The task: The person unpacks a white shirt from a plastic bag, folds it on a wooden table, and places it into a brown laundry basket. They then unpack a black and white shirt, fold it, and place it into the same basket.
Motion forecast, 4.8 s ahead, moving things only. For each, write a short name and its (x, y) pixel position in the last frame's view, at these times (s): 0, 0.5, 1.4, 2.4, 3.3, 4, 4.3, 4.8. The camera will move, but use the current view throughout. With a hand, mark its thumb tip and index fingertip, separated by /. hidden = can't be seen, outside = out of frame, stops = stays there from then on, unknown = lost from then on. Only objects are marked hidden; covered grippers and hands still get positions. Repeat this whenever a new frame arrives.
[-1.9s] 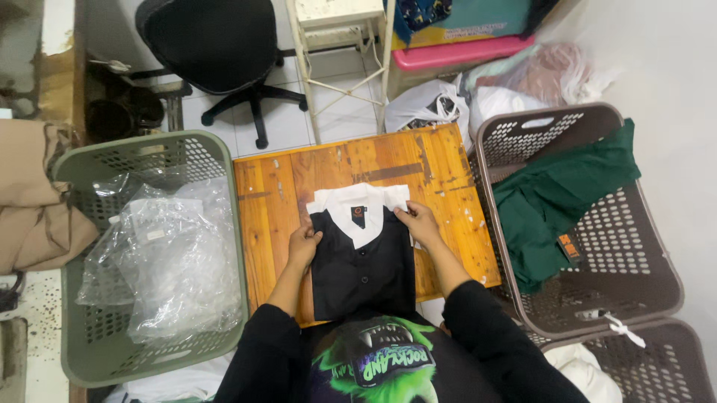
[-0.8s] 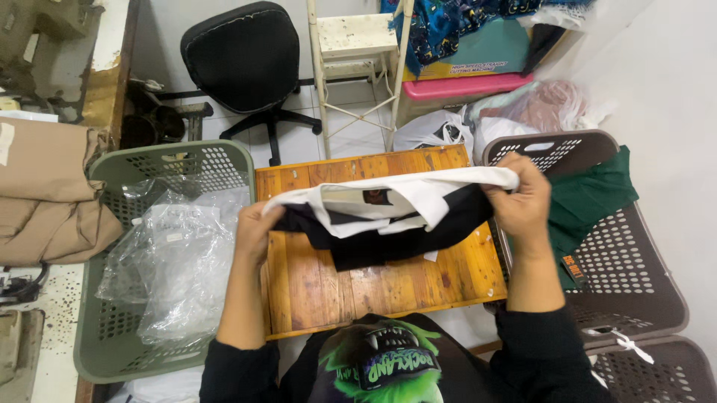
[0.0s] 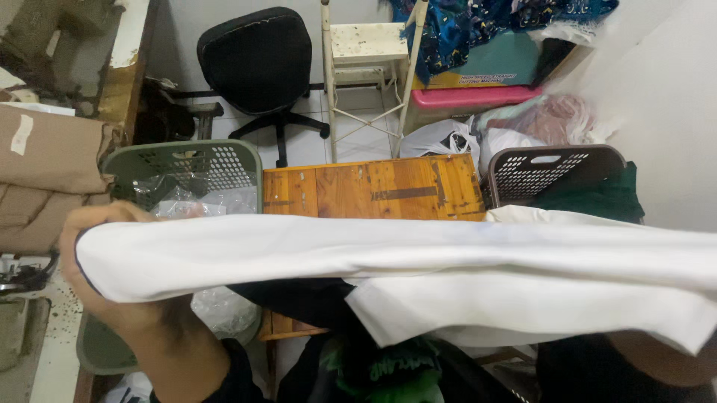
black and white shirt: (403, 274) (378, 181) (380, 236) (380, 234) (370, 251) (381, 255) (375, 250) (371, 254)
left hand: (143, 250)/(121, 228) (161, 61)/(113, 62) (308, 296)/(299, 275) (362, 282)/(364, 249) (329, 291)/(325, 268) (322, 297)/(303, 274) (306, 278)/(295, 259) (302, 281)/(282, 261)

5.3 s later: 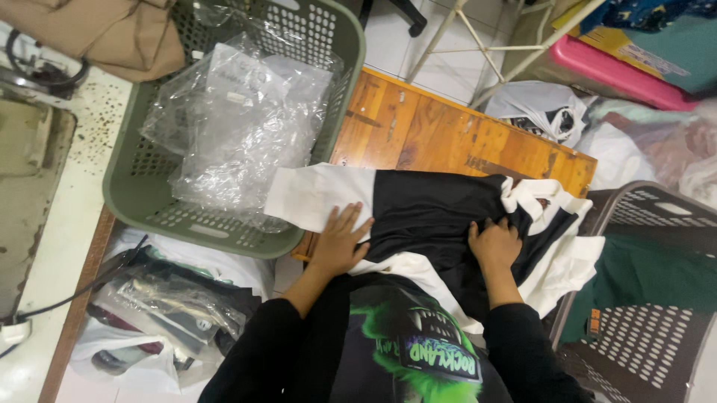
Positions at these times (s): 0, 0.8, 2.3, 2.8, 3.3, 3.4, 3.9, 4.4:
black and white shirt: (448, 229) (469, 237) (479, 240) (478, 240) (480, 240) (481, 239) (489, 250) (486, 256)
left hand: (368, 244)/(373, 219) (346, 212)/(331, 172) (333, 233)/(338, 223) (334, 221)/(342, 213) (355, 228)/(359, 210) (362, 225)/(370, 213) (373, 198)/(368, 201) (385, 216)/(392, 209)
right hand: (471, 223)/(484, 217) (457, 229)/(442, 197) (442, 227)/(425, 209) (446, 215)/(443, 221) (434, 232)/(426, 212) (426, 227)/(420, 214) (434, 194)/(429, 191) (446, 193)/(452, 206)

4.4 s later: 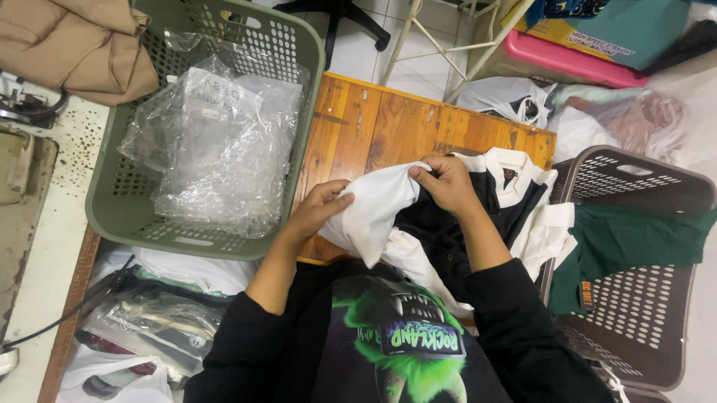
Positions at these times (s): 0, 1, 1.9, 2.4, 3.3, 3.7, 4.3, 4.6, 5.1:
black and white shirt: (454, 222) (451, 224) (452, 223) (472, 223) (422, 185) (427, 186) (434, 193) stops
left hand: (355, 196)/(362, 191) (377, 221)/(365, 205) (359, 224)/(363, 205) (388, 213)/(386, 195) (255, 129)/(233, 100) (349, 228)/(328, 200) (332, 232)/(324, 228) (333, 238)/(327, 247) (351, 230)/(349, 225)
right hand: (410, 169)/(417, 181) (405, 170)/(408, 179) (404, 175)/(407, 180) (376, 204)/(386, 203) (497, 106)/(508, 95) (406, 210)/(404, 184) (453, 221)/(473, 197) (451, 209)/(465, 189) (403, 219)/(402, 195)

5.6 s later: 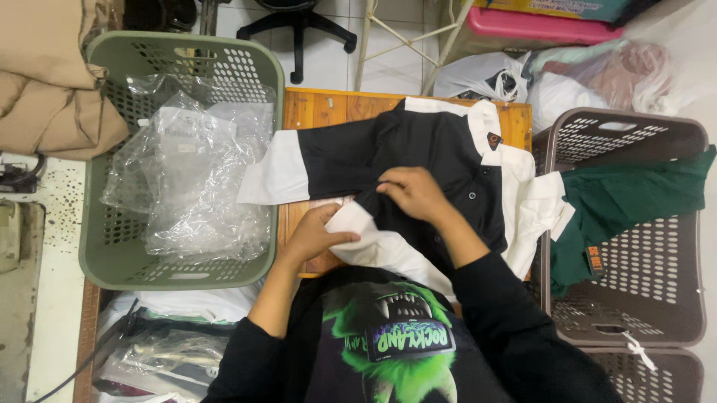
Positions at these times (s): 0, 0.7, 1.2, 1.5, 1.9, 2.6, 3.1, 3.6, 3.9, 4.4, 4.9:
black and white shirt: (426, 185) (440, 209) (453, 208) (435, 206) (428, 202) (408, 197) (405, 224) (395, 228) (396, 223) (398, 194) (399, 193)
left hand: (357, 237)/(351, 220) (287, 257)/(305, 231) (352, 246)/(368, 229) (293, 187)/(294, 180) (323, 195)/(316, 184) (355, 258)/(359, 239) (351, 278)/(324, 273) (349, 270)/(354, 247) (316, 263)/(331, 244) (305, 205)/(297, 175) (355, 277)/(363, 272)
right hand: (378, 186)/(377, 187) (494, 113)/(487, 125) (540, 85)/(534, 102) (488, 102)/(485, 113) (459, 102)/(446, 87) (416, 227)/(421, 198) (405, 248)/(410, 251) (418, 188)/(419, 159) (442, 151)/(449, 152) (456, 131)/(470, 109) (409, 263)/(412, 231)

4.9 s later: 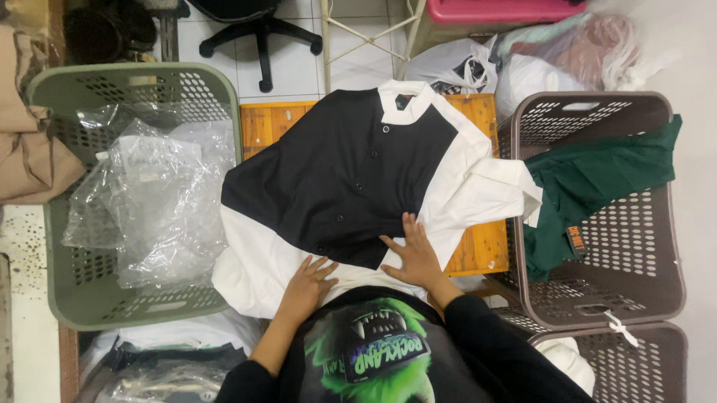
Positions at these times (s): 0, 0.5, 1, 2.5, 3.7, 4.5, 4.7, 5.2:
black and white shirt: (364, 201) (361, 208) (360, 193) (353, 202) (353, 217) (336, 210) (332, 212) (317, 205)
left hand: (330, 290)/(337, 284) (312, 289)/(318, 290) (288, 225)/(284, 215) (316, 304)/(330, 278) (353, 246)/(346, 213) (380, 260)/(379, 218) (380, 257)/(373, 210) (352, 228)/(332, 189)
right hand: (381, 271)/(381, 238) (417, 214)/(434, 189) (414, 229)/(421, 201) (464, 226)/(462, 208) (463, 268)/(464, 267) (444, 289)/(434, 280) (471, 311)/(469, 301) (468, 313)/(473, 300)

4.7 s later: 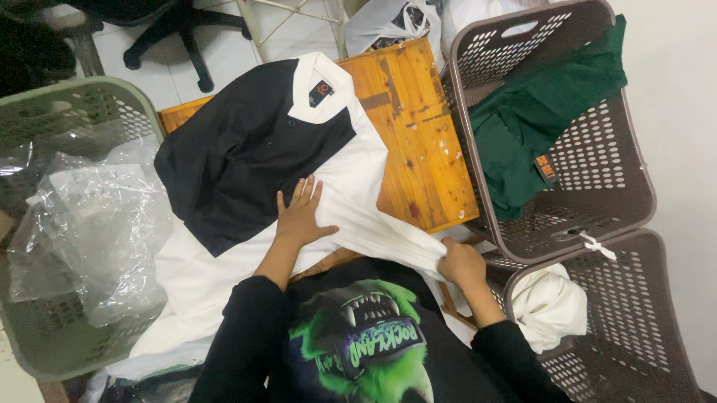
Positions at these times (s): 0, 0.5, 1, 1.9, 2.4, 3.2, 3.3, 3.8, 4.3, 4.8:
black and white shirt: (280, 196) (261, 193) (254, 197) (261, 186) (262, 193) (256, 193) (258, 194) (249, 205) (237, 207) (280, 222)
left hand: (339, 231)/(322, 185) (304, 208)/(274, 173) (298, 213)/(274, 175) (278, 161)/(270, 160) (321, 218)/(315, 185) (318, 210)/(303, 172) (347, 232)/(330, 182) (346, 272)/(347, 240) (257, 248)/(265, 245) (141, 290)/(186, 232)
right hand: (443, 262)/(440, 252) (442, 264)/(447, 250) (418, 252)/(415, 249) (415, 235)/(420, 225) (410, 216)/(433, 208) (407, 203)/(410, 189) (383, 218)/(383, 198) (362, 201)/(342, 170) (347, 219)/(343, 210) (407, 173)/(405, 189)

